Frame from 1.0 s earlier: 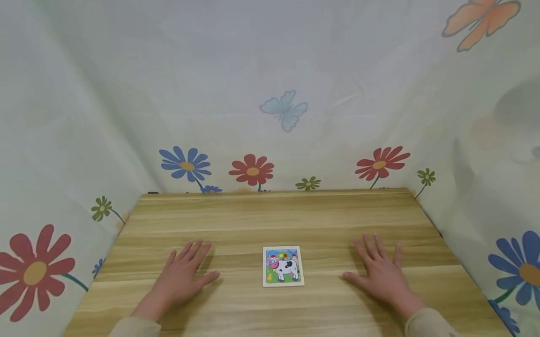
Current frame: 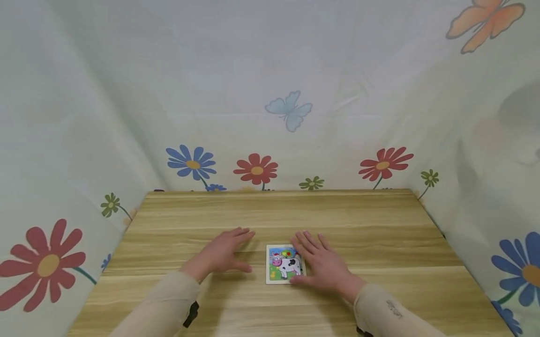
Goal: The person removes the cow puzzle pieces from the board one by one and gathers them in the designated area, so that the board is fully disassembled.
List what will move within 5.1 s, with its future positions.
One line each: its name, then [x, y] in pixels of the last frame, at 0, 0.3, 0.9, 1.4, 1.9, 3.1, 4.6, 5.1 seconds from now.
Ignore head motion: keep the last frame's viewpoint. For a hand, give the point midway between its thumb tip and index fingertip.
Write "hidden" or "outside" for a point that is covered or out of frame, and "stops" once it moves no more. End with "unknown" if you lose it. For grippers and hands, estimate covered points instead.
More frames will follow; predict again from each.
blue corner puzzle piece with cow's head top: [274, 253] [274, 253] [274, 253] [274, 253] [274, 253] [276, 251] [277, 250] [273, 238]
left hand: [249, 249] [255, 250] [266, 250] [270, 249] [270, 249] [270, 248] [272, 244] [269, 231]

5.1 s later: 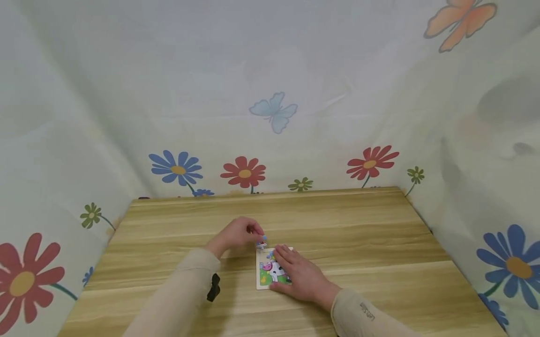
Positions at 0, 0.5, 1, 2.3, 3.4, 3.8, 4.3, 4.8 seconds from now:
blue corner puzzle piece with cow's head top: [262, 242] [257, 230] [250, 225] [249, 219] stops
left hand: [258, 235] [252, 224] [246, 218] [247, 213] [254, 215] [256, 226] [262, 244] [264, 252]

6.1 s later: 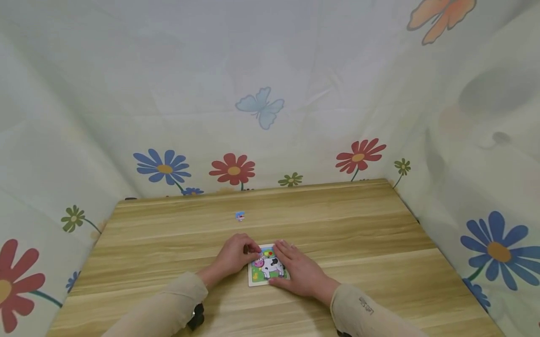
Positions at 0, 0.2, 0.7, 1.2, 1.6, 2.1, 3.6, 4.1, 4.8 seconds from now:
puzzle piece with yellow sunflower: [267, 252] [267, 252] [267, 252] [267, 252] [267, 252] [266, 251] [263, 230] [258, 215] [256, 213]
left hand: [255, 251] [255, 251] [255, 249] [256, 248] [257, 246] [257, 246] [253, 226] [249, 212] [248, 209]

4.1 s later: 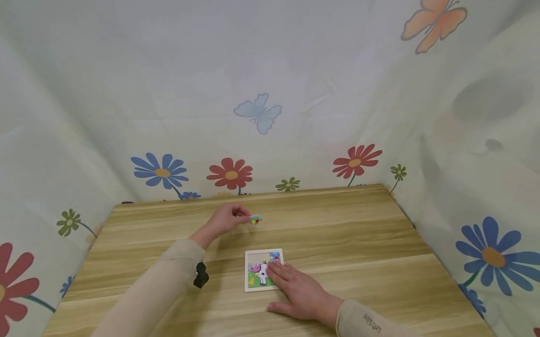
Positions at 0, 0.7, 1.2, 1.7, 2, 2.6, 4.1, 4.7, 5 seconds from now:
left hand: [246, 216] [246, 213] [245, 214] [245, 213] [244, 214] [245, 216] [244, 216] [254, 218] [258, 227]

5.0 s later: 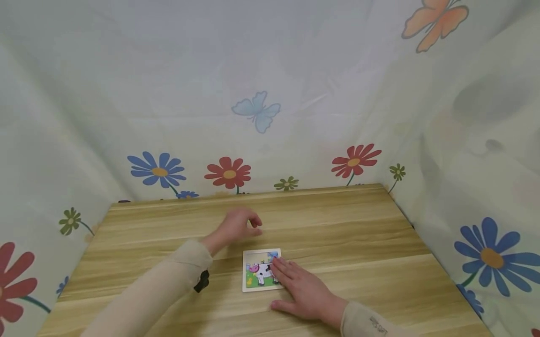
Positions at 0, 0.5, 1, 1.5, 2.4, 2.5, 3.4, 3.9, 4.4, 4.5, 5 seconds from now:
left hand: [256, 227] [257, 243] [261, 254] [263, 257] stops
right hand: [267, 281] [272, 267] [271, 277] [268, 287] unknown

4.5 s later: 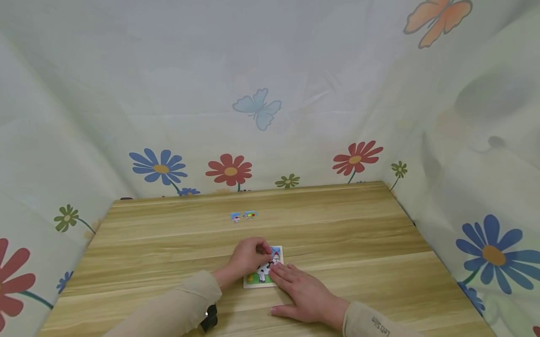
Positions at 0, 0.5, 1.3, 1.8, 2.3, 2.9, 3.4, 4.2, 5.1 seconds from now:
blue corner puzzle piece with windmill: [276, 254] [276, 254] [276, 254] [276, 253] [273, 249] [266, 223] [266, 212] stops
left hand: [266, 252] [267, 252] [267, 248] [268, 250] [265, 244] [259, 220] [258, 209] stops

